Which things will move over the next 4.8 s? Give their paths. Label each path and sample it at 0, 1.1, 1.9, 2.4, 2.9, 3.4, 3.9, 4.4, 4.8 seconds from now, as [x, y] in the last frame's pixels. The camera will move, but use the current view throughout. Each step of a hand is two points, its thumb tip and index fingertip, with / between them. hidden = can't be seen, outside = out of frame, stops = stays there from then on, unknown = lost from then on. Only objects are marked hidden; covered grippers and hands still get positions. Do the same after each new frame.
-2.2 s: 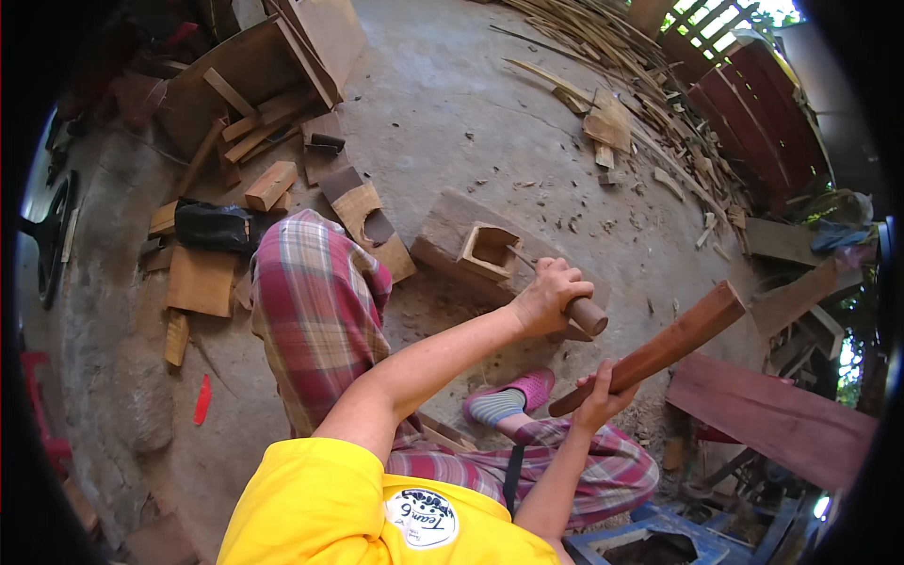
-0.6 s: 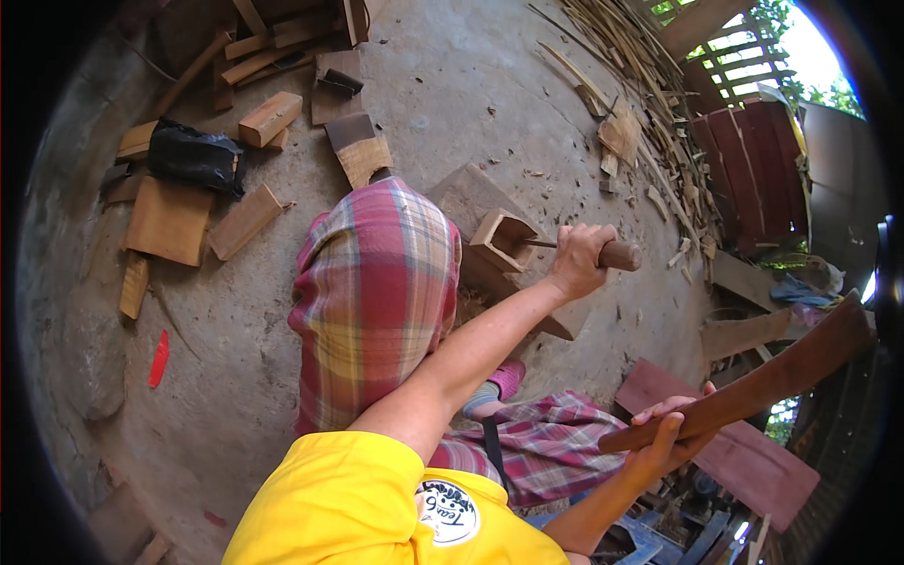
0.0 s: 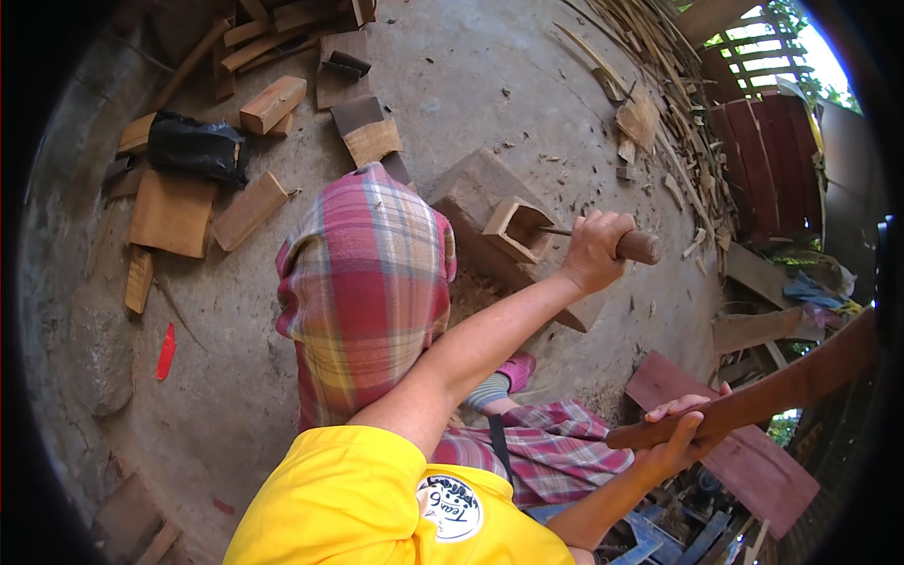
long wooden mallet stick: [754, 400] [665, 326] [742, 380] [720, 375] [690, 347] [689, 340] [756, 373] [755, 364] [730, 359]
left hand: [620, 246]/[627, 235] [622, 240]/[622, 229] [621, 250]/[625, 240] [621, 246]/[625, 237] [614, 262]/[621, 253] [612, 256]/[620, 243] [620, 247]/[624, 236] [622, 236]/[624, 229] [620, 247]/[622, 239]
right hand: [701, 415]/[734, 386] [638, 359]/[665, 355] [676, 371]/[702, 359] [662, 368]/[681, 355] [647, 369]/[662, 357] [644, 366]/[665, 350] [706, 385]/[727, 361] [712, 377]/[722, 354] [690, 386]/[699, 369]

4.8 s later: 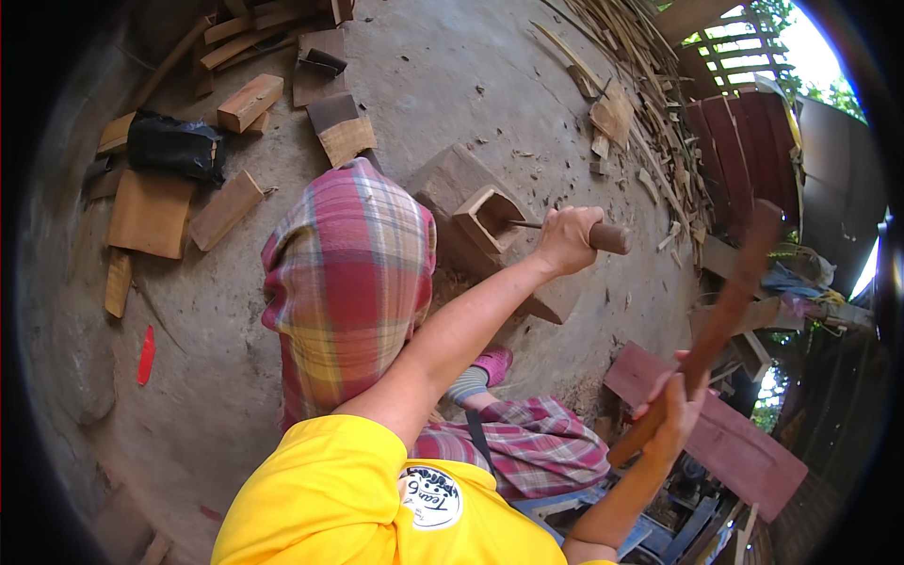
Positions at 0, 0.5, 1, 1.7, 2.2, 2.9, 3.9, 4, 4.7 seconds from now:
wooden-handled chisel: [583, 234] [564, 265] [570, 261] [584, 238] [575, 220] [575, 229] [566, 233] [565, 232] [562, 211]
long wooden mallet stick: [708, 343] [616, 335] [612, 354] [629, 345] [626, 346] [730, 389] [713, 367] [712, 364] [607, 315]
left hand: [593, 238]/[595, 230] [575, 263]/[576, 256] [573, 266]/[580, 251] [607, 250]/[598, 223] [603, 231]/[585, 206] [596, 241]/[585, 224] [577, 238]/[580, 223] [576, 236]/[578, 220] [566, 212]/[565, 203]
right hand: [668, 371]/[677, 355] [574, 370]/[594, 349] [590, 371]/[590, 360] [602, 365]/[606, 350] [602, 366]/[604, 351] [678, 383]/[688, 358] [641, 386]/[668, 362] [637, 381]/[666, 359] [577, 355]/[595, 342]

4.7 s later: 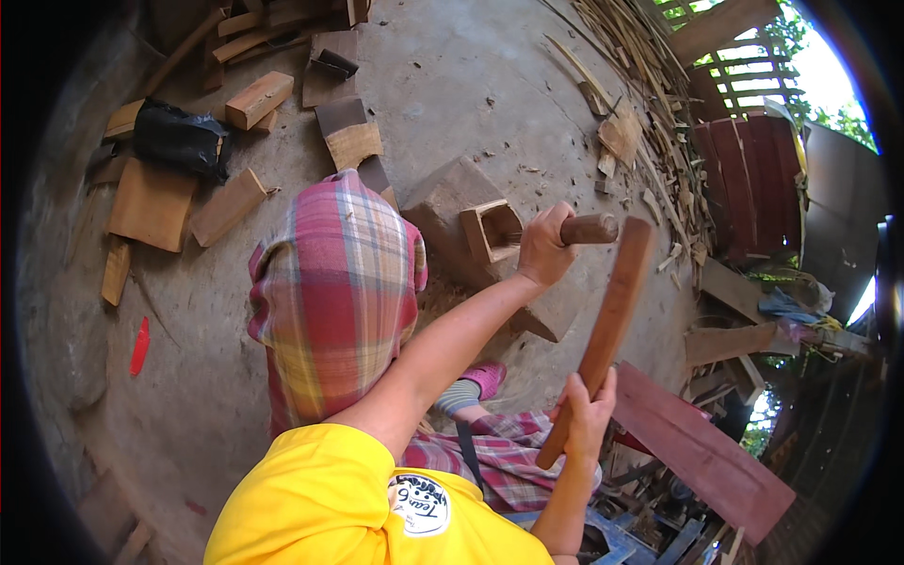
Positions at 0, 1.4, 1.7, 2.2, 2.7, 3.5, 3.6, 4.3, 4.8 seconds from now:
wooden-handled chisel: [565, 232] [574, 268] [572, 248] [568, 246] [565, 265] [565, 263] [564, 272] [544, 227] [528, 280]
long wooden mallet stick: [603, 339] [660, 357] [608, 336] [604, 342] [602, 365] [594, 353] [629, 366] [590, 321] [609, 295]
left hand: [569, 233]/[569, 223] [584, 270]/[580, 261] [587, 256]/[583, 245] [580, 254]/[575, 243] [568, 261]/[570, 254] [569, 268]/[572, 258] [566, 273]/[571, 265] [565, 239]/[554, 229] [546, 284]/[540, 275]
right hand: [571, 377]/[590, 365] [612, 387]/[630, 371] [581, 373]/[607, 362] [562, 379]/[591, 364] [560, 386]/[576, 378] [560, 378]/[574, 368] [592, 388]/[602, 379] [562, 351]/[598, 334] [586, 316]/[607, 298]

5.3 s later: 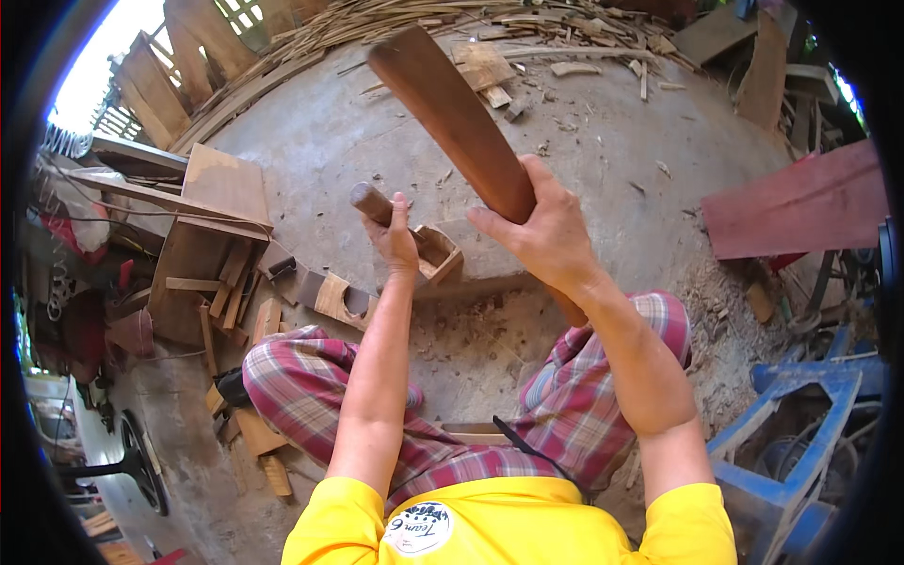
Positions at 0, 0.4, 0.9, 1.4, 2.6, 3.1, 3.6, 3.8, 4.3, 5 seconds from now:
wooden-handled chisel: [384, 216] [378, 227] [368, 232] [398, 235] hidden [414, 248] [447, 247] [394, 237] [391, 230] [495, 262]
long wooden mallet stick: [480, 158] [447, 219] [411, 222] [414, 195] [390, 217] [439, 223] [483, 163] [431, 160] [396, 179] [552, 210]
left hand: [405, 197]/[389, 199] [398, 210]/[379, 207] [391, 213]/[391, 209] [421, 219]/[417, 221] [412, 220]/[406, 212] [435, 237]/[429, 232] [465, 230]/[452, 235] [414, 217]/[410, 229] [419, 222]/[411, 214] [496, 267]/[498, 250]
right hand: [475, 213]/[505, 180] [456, 260]/[478, 219] [432, 264]/[453, 220] [437, 261]/[459, 213] [428, 273]/[449, 219] [459, 271]/[481, 234] [478, 211]/[511, 182] [466, 241]/[492, 188] [438, 253]/[463, 195] [546, 262]/[566, 238]

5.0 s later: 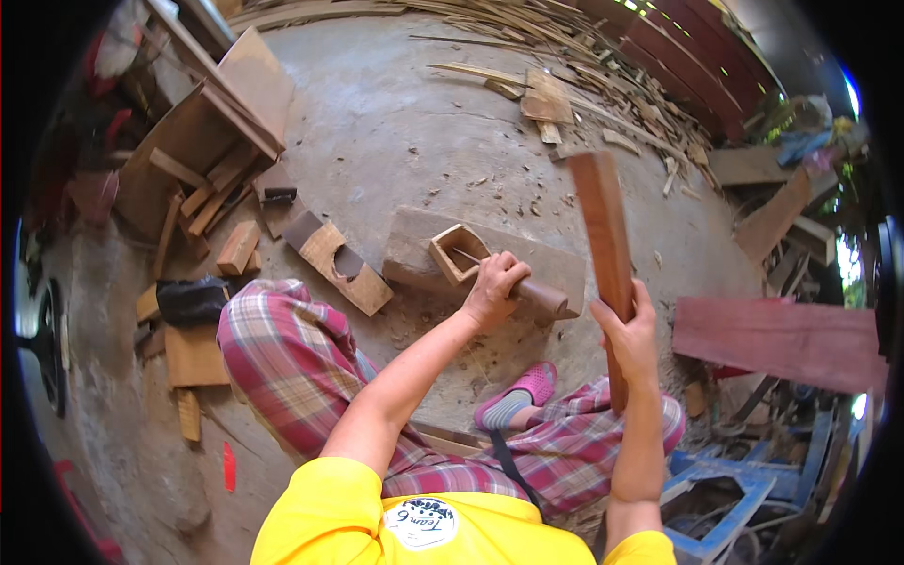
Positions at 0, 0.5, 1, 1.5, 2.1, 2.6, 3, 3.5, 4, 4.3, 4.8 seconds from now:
wooden-handled chisel: [517, 285] [493, 235] [516, 261] [498, 233] [490, 222] [512, 247] [500, 226] [518, 266] [495, 236] [488, 225] [454, 202]
long wooden mallet stick: [610, 268] [672, 314] [596, 330] [585, 347] [554, 254] [586, 271] [552, 256] [547, 282] [625, 263] [558, 254] [566, 314]
left hand: [515, 290]/[527, 276] [499, 239]/[495, 221] [524, 259]/[515, 244] [519, 238]/[507, 217] [501, 219]/[486, 209] [515, 247]/[515, 238] [508, 225]/[501, 216] [519, 259]/[519, 252] [501, 234]/[497, 225] [493, 220]/[485, 215] [480, 197]/[460, 202]
right hand: [590, 310]/[607, 295] [607, 346]/[641, 315] [564, 352]/[581, 330] [556, 367]/[572, 349] [536, 283]/[562, 265] [567, 318]/[588, 288] [534, 285]/[559, 261] [530, 307]/[553, 289] [578, 303]/[614, 277] [542, 291]/[571, 263] [551, 335]/[565, 327]

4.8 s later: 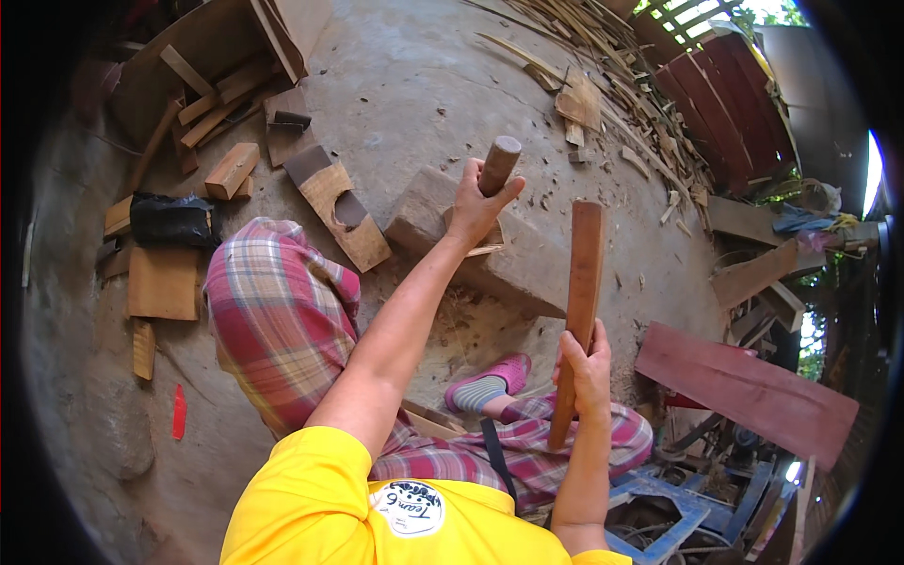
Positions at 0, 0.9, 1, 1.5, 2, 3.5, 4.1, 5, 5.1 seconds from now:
wooden-handled chisel: [492, 178] [502, 201] [510, 210] [541, 239] [542, 236] [537, 232] [539, 253] [555, 236] [553, 232]
long wooden mallet stick: [581, 316] [574, 328] [576, 327] [683, 360] [674, 355] [673, 334] [638, 343] [699, 355] [590, 325]
left hand: [521, 181]/[495, 179] [535, 204]/[515, 208] [544, 215]/[524, 211] [557, 240]/[549, 228] [555, 235]/[548, 222] [547, 233]/[542, 219] [557, 249]/[549, 242] [561, 242]/[562, 231] [560, 241]/[563, 231]
right hand: [564, 334]/[574, 328] [555, 347]/[563, 338] [555, 348]/[565, 339] [632, 360]/[667, 335] [630, 338]/[668, 329] [621, 347]/[655, 319] [589, 360]/[623, 335] [652, 327]/[683, 311] [559, 336]/[585, 318]

